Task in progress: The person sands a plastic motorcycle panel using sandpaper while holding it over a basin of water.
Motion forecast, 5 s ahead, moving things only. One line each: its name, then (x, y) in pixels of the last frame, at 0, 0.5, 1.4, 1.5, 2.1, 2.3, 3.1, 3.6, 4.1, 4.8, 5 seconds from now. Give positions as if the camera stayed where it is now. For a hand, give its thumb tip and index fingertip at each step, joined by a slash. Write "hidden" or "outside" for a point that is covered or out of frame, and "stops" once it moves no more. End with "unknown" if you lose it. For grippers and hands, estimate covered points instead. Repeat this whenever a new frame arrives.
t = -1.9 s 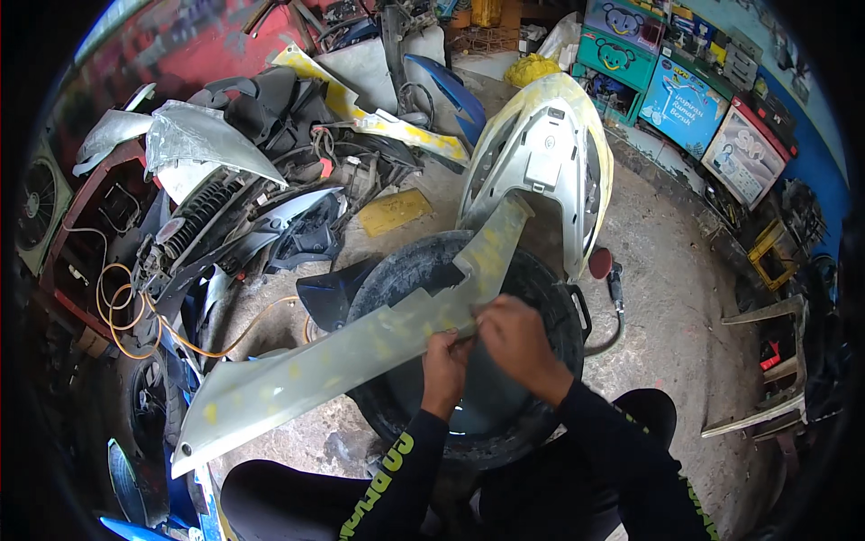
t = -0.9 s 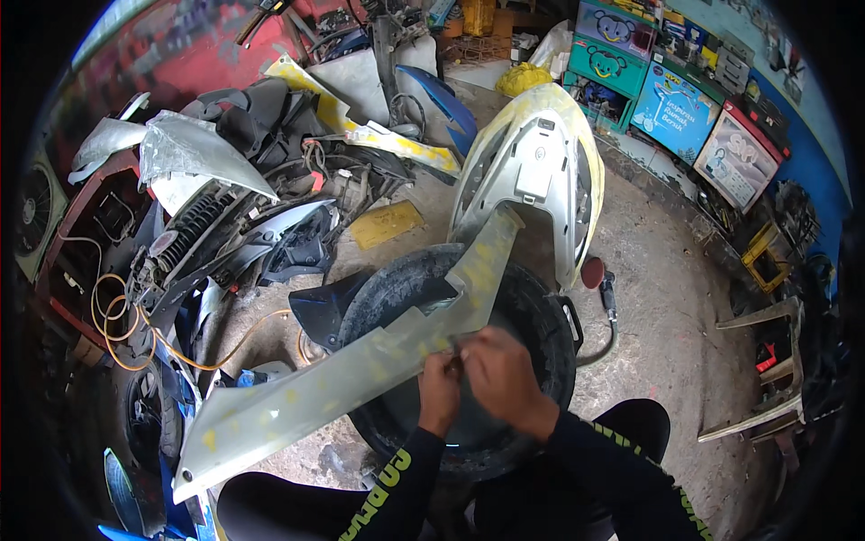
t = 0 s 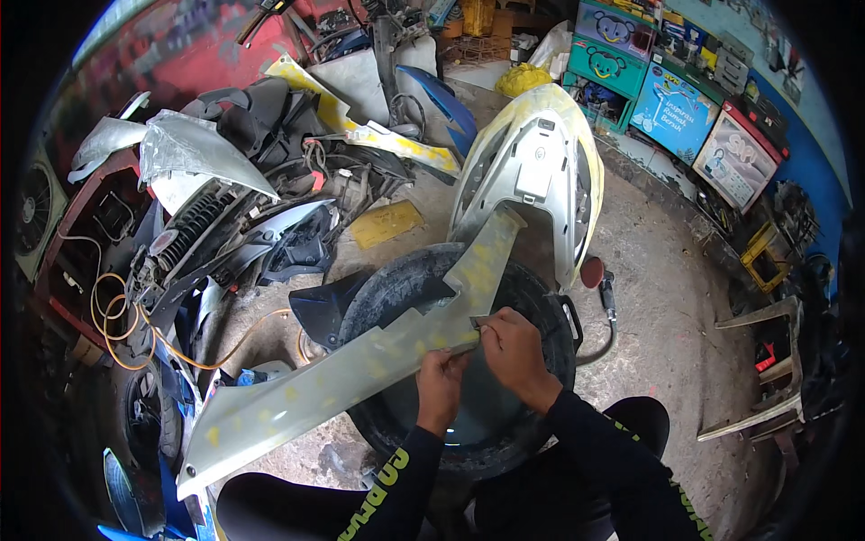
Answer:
long grey plastic motorcycle panel with yellow patches: (370, 358) (372, 358) (363, 353) (368, 353) (357, 352) (360, 350) (355, 348) (357, 351) (363, 357) stops
small dark piece of sandpaper: (478, 323) (479, 319) (445, 346) (474, 314) (467, 319) (474, 311) (467, 323) (457, 329) (454, 341) (465, 330) (472, 321)
left hand: (442, 349)/(451, 341) (437, 346)/(448, 337) (429, 344)/(438, 333) (430, 344)/(439, 332) (422, 339)/(431, 330) (424, 340)/(435, 330) (423, 341)/(432, 329) (429, 343)/(438, 337) (439, 345)/(446, 343) stops

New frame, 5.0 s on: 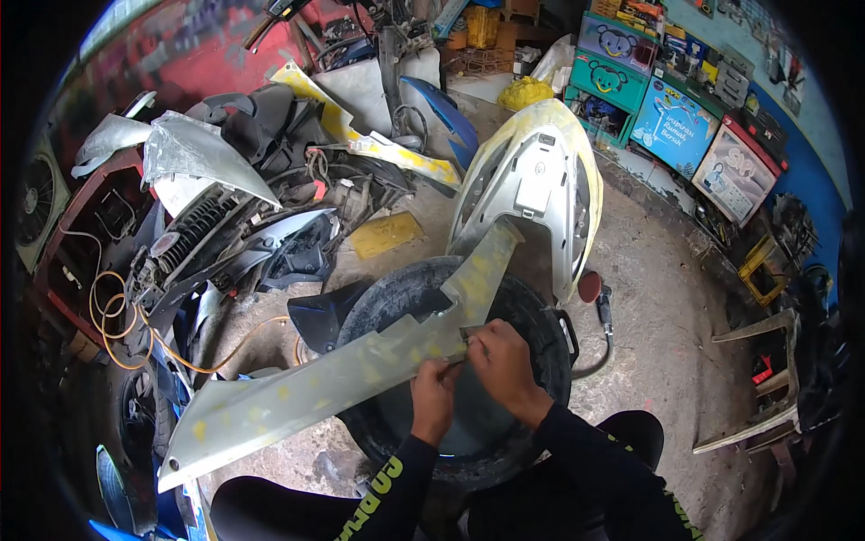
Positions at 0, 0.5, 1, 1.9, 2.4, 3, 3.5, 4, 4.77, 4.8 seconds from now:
long grey plastic motorcycle panel with yellow patches: (362, 367) (366, 365) (361, 362) (348, 352) stops
small dark piece of sandpaper: (469, 334) (473, 335) (475, 330) (444, 346) (458, 333) (436, 348) (441, 344) (455, 333) (449, 342) (438, 349)
left hand: (434, 356)/(443, 355) (438, 353)/(442, 352) (432, 355)/(442, 352) (427, 350)/(436, 347) (423, 350)/(432, 344) stops

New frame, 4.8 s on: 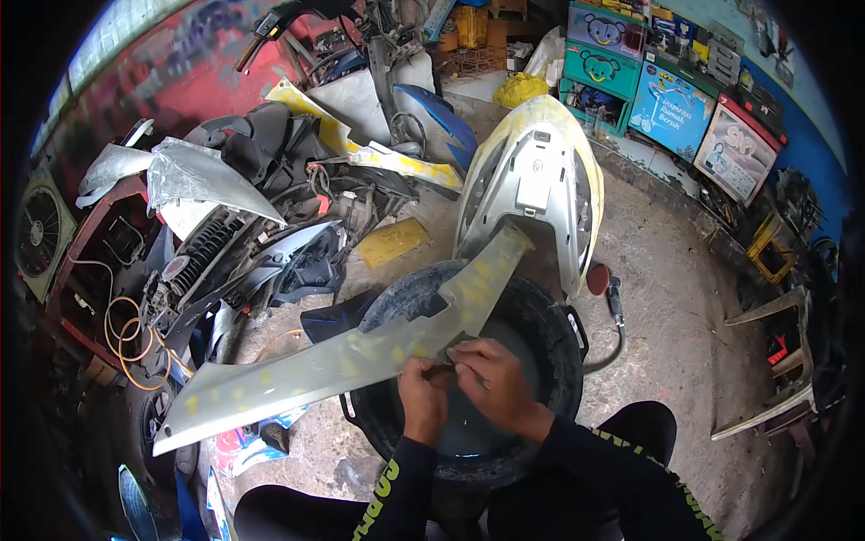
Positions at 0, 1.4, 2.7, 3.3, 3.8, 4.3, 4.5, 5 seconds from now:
long grey plastic motorcycle panel with yellow patches: (358, 360) (361, 358) (358, 356) (384, 364) (432, 350) (392, 368) stops
small dark piece of sandpaper: (449, 352) (466, 331) (449, 354) (498, 363) (475, 361) (444, 358) (472, 351) (475, 355)
left hand: (430, 358)/(438, 346) (429, 357)/(439, 343) (428, 357)/(438, 345) (428, 368)/(432, 349) (441, 361)/(442, 348) (452, 357)/(444, 351) (449, 357)/(443, 352) (425, 364)/(435, 354)
right hand: (474, 345)/(470, 342) (472, 345)/(466, 340) (473, 354)/(465, 348) (494, 356)/(494, 350) (524, 369)/(522, 364) (461, 357)/(447, 349) (483, 353)/(470, 339) (467, 400)/(442, 359)

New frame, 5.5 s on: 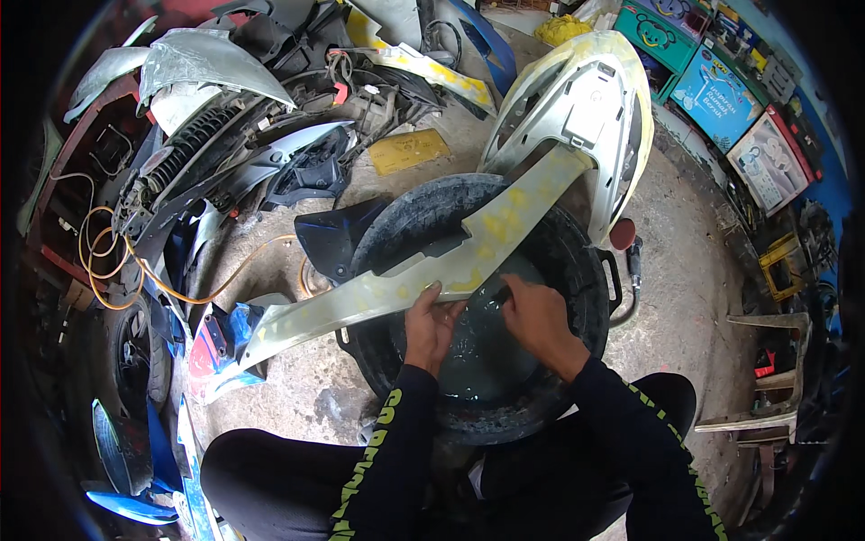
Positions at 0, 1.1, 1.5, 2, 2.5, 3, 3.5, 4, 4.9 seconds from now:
long grey plastic motorcycle panel with yellow patches: (393, 289) (392, 281) (396, 278) (396, 282) (392, 280) (393, 280) (390, 276) (385, 269) (390, 274)
small dark piece of sandpaper: (501, 292) (497, 278) (513, 266) (506, 276) (495, 281) (499, 277) (501, 274) (493, 273) (502, 277)
left hand: (434, 280)/(439, 268) (475, 269)/(460, 253) (475, 268)/(462, 254) (477, 269)/(465, 255) (477, 268)/(466, 253) stops
right hand: (511, 299)/(500, 271) (514, 288)/(506, 269) (514, 290)/(509, 272) (517, 288)/(507, 274) (516, 290)/(504, 274) (517, 287)/(506, 271) (516, 281)/(505, 267) (513, 277)/(504, 261) (513, 284)/(506, 272)

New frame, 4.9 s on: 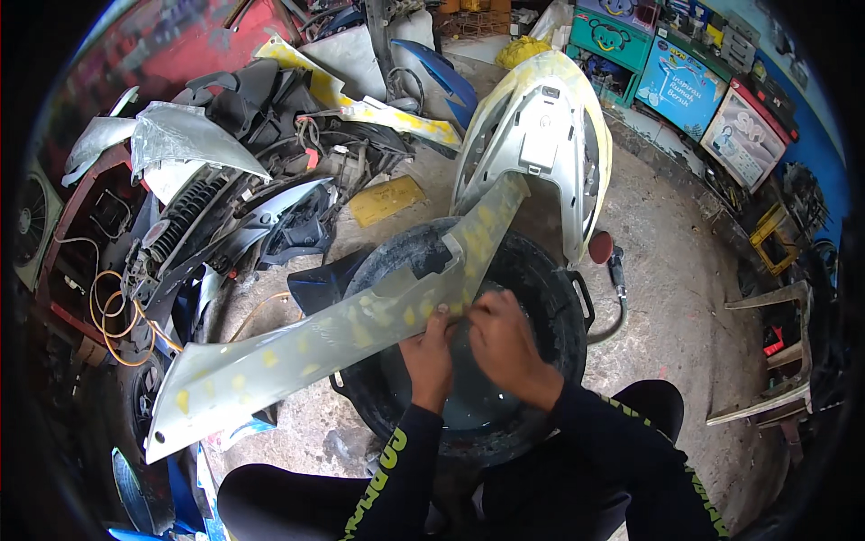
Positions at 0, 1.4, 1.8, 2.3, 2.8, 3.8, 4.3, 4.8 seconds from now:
left hand: (442, 304)/(432, 291) (440, 302)/(426, 288) (437, 303)/(424, 289) (442, 301)/(437, 289) (437, 297)/(435, 285) (435, 295)/(432, 283) (431, 298)/(421, 285) (427, 297)/(415, 284)

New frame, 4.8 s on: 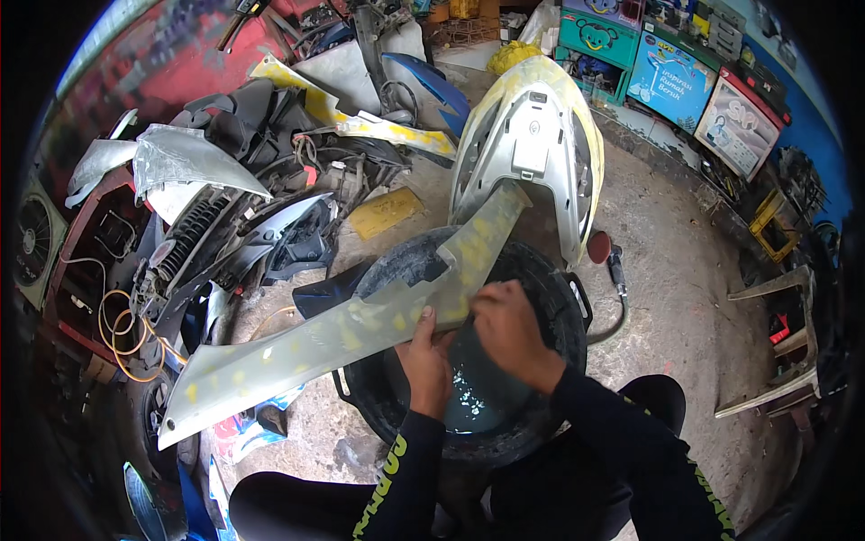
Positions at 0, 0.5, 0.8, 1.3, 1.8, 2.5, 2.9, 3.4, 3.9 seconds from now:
small dark piece of sandpaper: (472, 304) (466, 310) (460, 317) (466, 314) (463, 308) (454, 313) (462, 306) (450, 318) (446, 324)
right hand: (479, 321)/(469, 310) (480, 324)/(469, 309) (478, 325)/(467, 310) (480, 324)/(468, 309) (475, 313)/(464, 299) (472, 322)/(462, 306) (470, 326)/(457, 307) (462, 336)/(450, 320) (466, 330)/(455, 314)

